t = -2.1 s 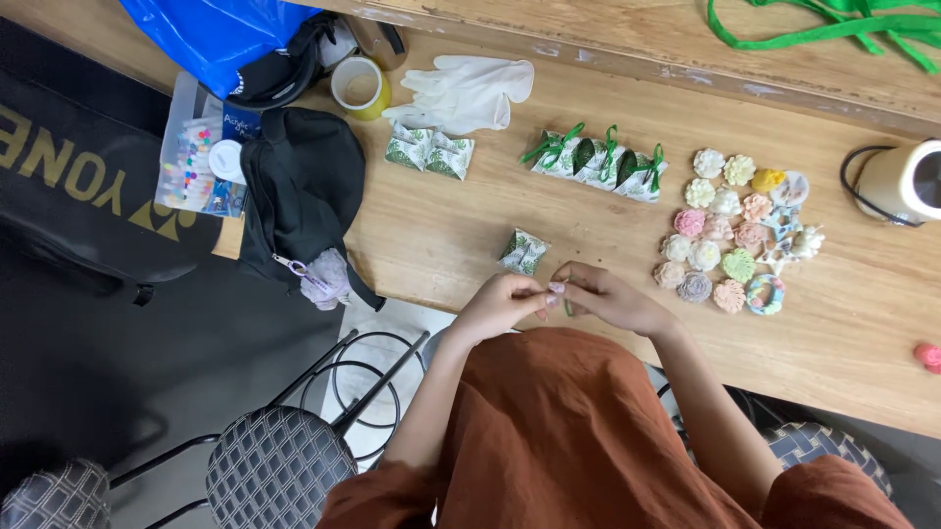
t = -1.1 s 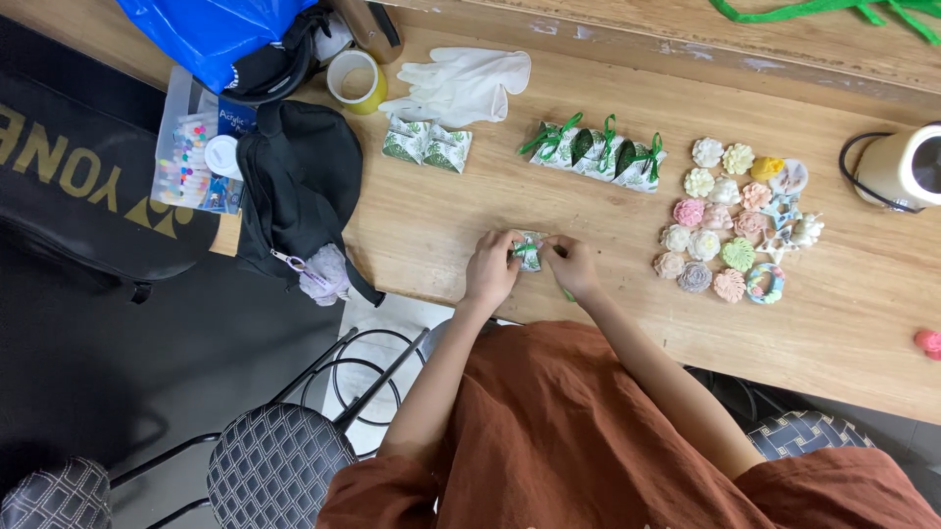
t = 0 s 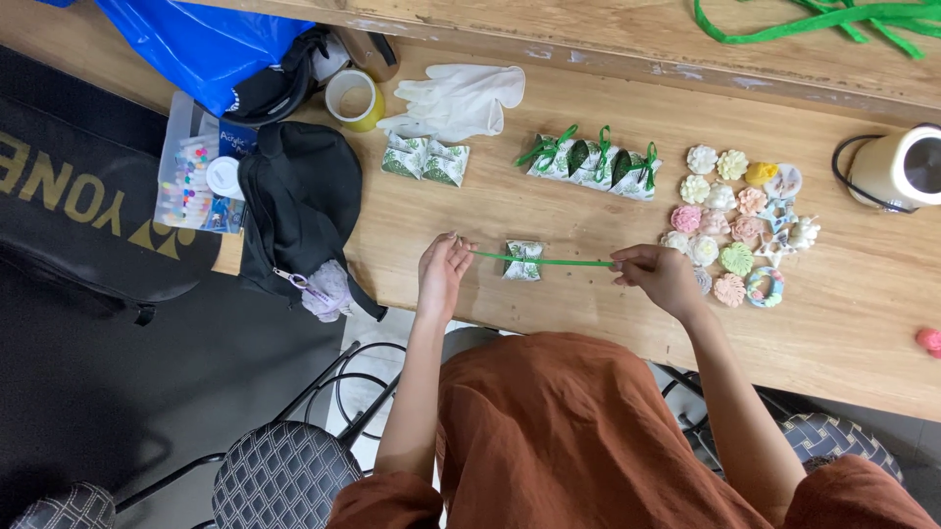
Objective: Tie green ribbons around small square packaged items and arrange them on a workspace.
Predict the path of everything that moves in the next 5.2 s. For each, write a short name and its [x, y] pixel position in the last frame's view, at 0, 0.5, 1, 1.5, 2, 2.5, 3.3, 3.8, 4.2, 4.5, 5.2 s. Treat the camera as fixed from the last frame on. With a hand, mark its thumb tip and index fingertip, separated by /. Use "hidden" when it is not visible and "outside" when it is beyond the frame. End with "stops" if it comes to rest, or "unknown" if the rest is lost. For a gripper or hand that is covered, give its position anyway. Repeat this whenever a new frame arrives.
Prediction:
small green-and-white patterned packet: [522, 260] [522, 260] [522, 260] [522, 260] [527, 258] [554, 287] [542, 258] [529, 260] [533, 263] [532, 270] [517, 279]
green ribbon: [541, 262] [539, 245] [542, 259] [541, 244] [543, 257] [546, 272] [536, 248] [524, 260] [533, 261] [524, 274] [517, 282]
left hand: [450, 237]/[455, 237] [483, 240]/[487, 240] [558, 262]/[557, 253] [553, 261]/[554, 252] [545, 263]/[535, 241] [529, 266]/[533, 251] [496, 259]/[496, 252] [432, 265]/[431, 272] [523, 281]/[525, 244] [525, 282]/[523, 269] [512, 293]/[505, 286]
right hand: [624, 265]/[615, 257] [618, 249]/[614, 243] [570, 248]/[571, 223] [567, 240]/[565, 239] [571, 250]/[563, 239] [561, 266]/[541, 244] [587, 245]/[587, 243] [598, 262]/[603, 258] [555, 281]/[556, 253] [551, 281]/[554, 260] [539, 287]/[540, 275]

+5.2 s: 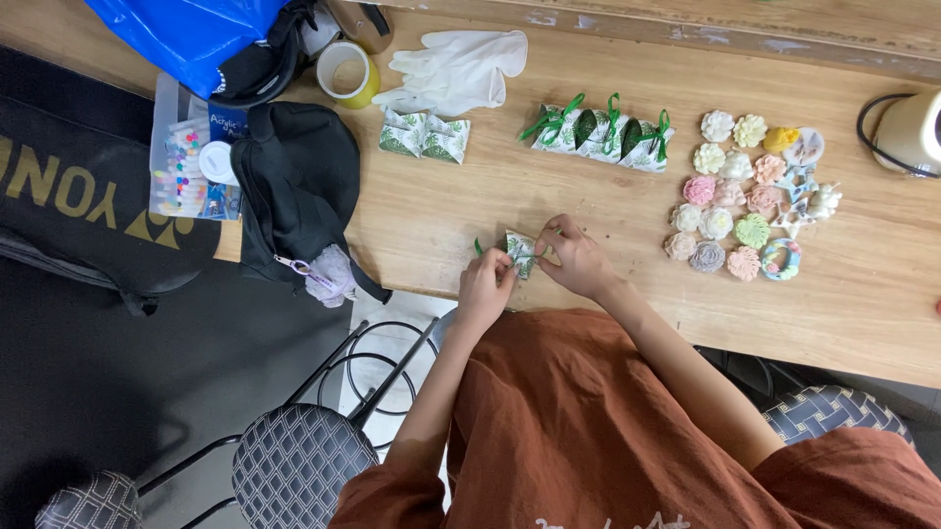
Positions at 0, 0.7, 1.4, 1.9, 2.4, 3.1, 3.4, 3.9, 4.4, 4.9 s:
left hand: [514, 268]/[506, 262] [510, 252]/[519, 244] [509, 257]/[495, 256] [512, 258]/[514, 250] [518, 260]/[520, 255] [521, 268]/[522, 259] [516, 262]/[505, 250] [523, 261]/[520, 260] [514, 260]/[516, 250] [520, 261]/[518, 250]
right hand: [542, 262]/[543, 250] [544, 260]/[537, 255] [531, 254]/[521, 241] [527, 252]/[520, 247] [528, 237]/[519, 235] [524, 252]/[525, 257] [527, 252]/[530, 257] [531, 250]/[533, 253] [535, 254]/[535, 253] [524, 267]/[522, 249]

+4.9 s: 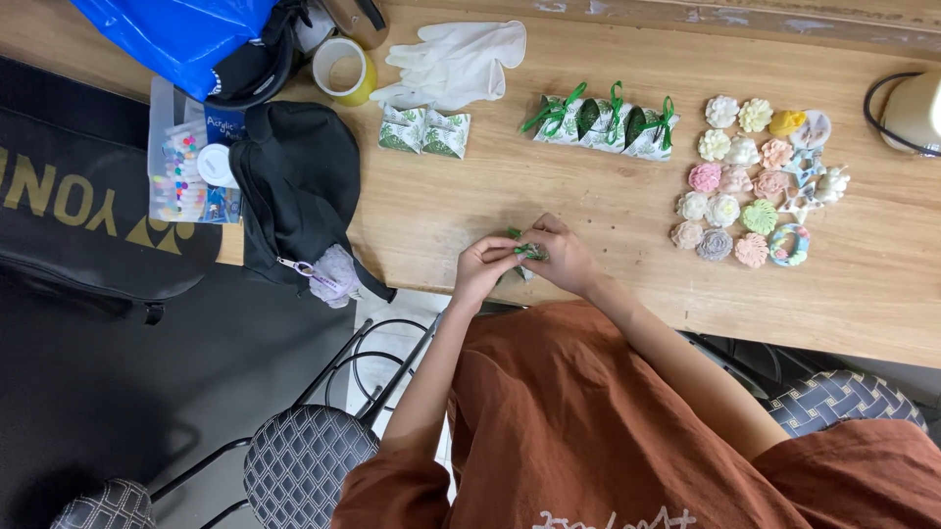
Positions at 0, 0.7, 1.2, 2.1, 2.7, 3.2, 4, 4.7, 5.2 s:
small green-and-white patterned packet: [520, 254] [519, 253] [522, 251] [520, 254] [520, 258] [535, 215] [547, 180] [532, 164] [532, 164]
green ribbon: [526, 251] [519, 244] [522, 240] [519, 245] [519, 249] [536, 198] [547, 157] [533, 146] [533, 146]
left hand: [519, 255]/[516, 243] [521, 250]/[511, 235] [512, 242]/[508, 226] [495, 254]/[495, 250] [480, 262]/[473, 244] [479, 270]/[472, 250] [474, 275]/[469, 256] [473, 254]/[471, 238] [519, 228]/[522, 206]
right hand: [523, 260]/[520, 242] [524, 256]/[526, 248] [526, 258]/[528, 250] [542, 246]/[547, 245] [521, 263]/[547, 253] [544, 218]/[552, 224] [552, 174]/[568, 180] [553, 186]/[554, 199] outside

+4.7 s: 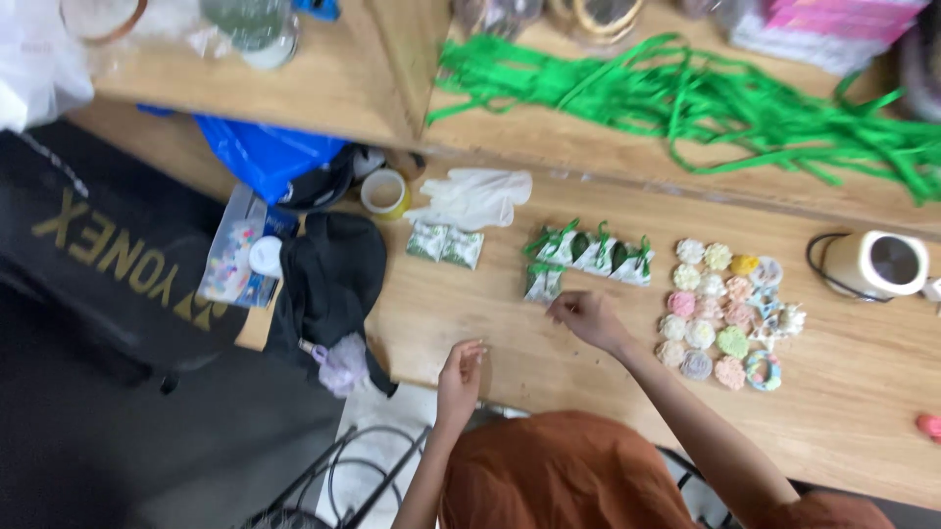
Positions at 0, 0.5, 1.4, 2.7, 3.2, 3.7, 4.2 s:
small green-and-white patterned packet: [462, 248] [462, 248] [462, 248] [475, 297] [491, 352] [488, 358] [488, 361]
green ribbon: hidden hidden outside [556, 367] [548, 376] [544, 384] [545, 386]
left hand: [478, 359]/[478, 345] [522, 338]/[526, 320] [522, 350]/[526, 333] [469, 296]/[466, 284] [487, 360]/[480, 345] [498, 374]/[491, 355] [497, 373]/[489, 352]
right hand: [553, 306]/[553, 317] [711, 20]/outside outside [557, 342]/[543, 331] [536, 349]/[526, 342] stops

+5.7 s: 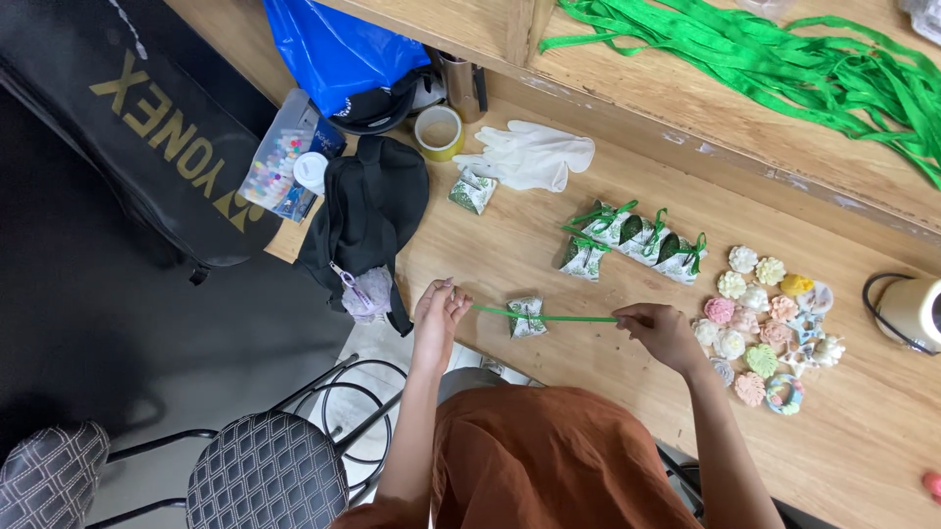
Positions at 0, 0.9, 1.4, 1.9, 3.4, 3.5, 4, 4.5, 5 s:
small green-and-white patterned packet: [525, 316] [525, 316] [525, 316] [525, 316] [586, 303] [584, 302] [575, 297] [549, 294] [560, 291]
green ribbon: [541, 317] [555, 297] [562, 300] [579, 298] [560, 309] [561, 303] [562, 293] [540, 301] [552, 296]
left hand: [448, 284]/[450, 290] [542, 305]/[540, 288] [573, 305]/[568, 281] [572, 313]/[580, 299] [553, 304]/[558, 291] [553, 304]/[557, 291] [492, 301]/[493, 291] [419, 304]/[415, 298] [552, 320]/[545, 291]
right hand: [625, 321]/[617, 313] [595, 294]/[601, 278] [595, 303]/[595, 294] [602, 287]/[593, 279] [567, 315]/[557, 287] [565, 312]/[557, 290] [640, 293]/[635, 292] [651, 315]/[651, 314] [566, 311]/[562, 281]

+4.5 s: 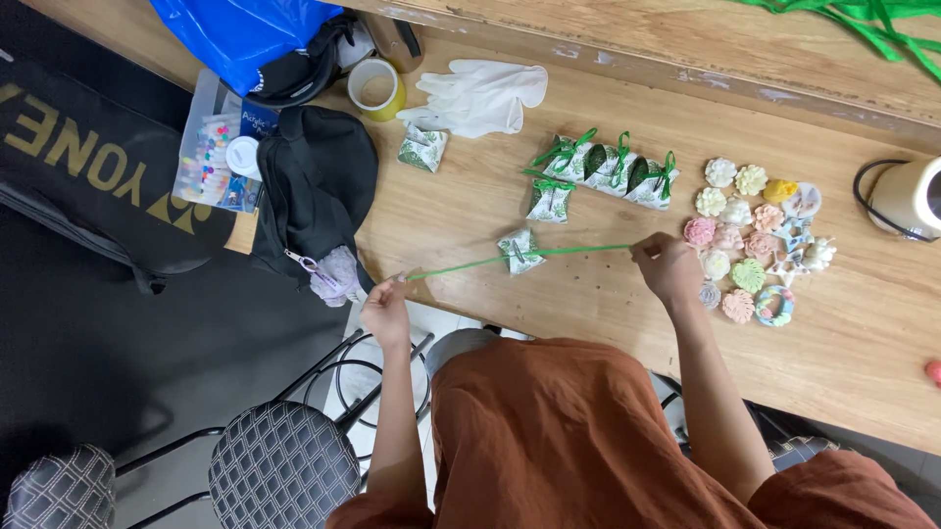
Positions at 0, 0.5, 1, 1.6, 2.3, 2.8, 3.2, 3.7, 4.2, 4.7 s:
small green-and-white patterned packet: [519, 251] [525, 249] [527, 254] [531, 256] [531, 259] stops
green ribbon: [522, 254] [529, 249] [535, 251] [538, 252] [533, 258] [541, 258] [523, 252] [529, 261] [534, 264] [537, 262]
left hand: [400, 281]/[395, 276] [534, 274]/[522, 245] [520, 255]/[518, 253] [528, 255]/[526, 246] [534, 262]/[537, 252] [535, 264]/[534, 256] [533, 272]/[537, 263] [532, 267]/[535, 260] [536, 267]/[530, 264] [526, 266]/[526, 261]
right hand: [639, 248]/[639, 246] [546, 262]/[536, 232] [544, 255]/[547, 246] [553, 256]/[552, 247] [552, 249]/[547, 244] [553, 235]/[550, 228] [539, 256]/[547, 264] [538, 252]/[538, 258] [540, 258]/[545, 260] [544, 258]/[547, 257]

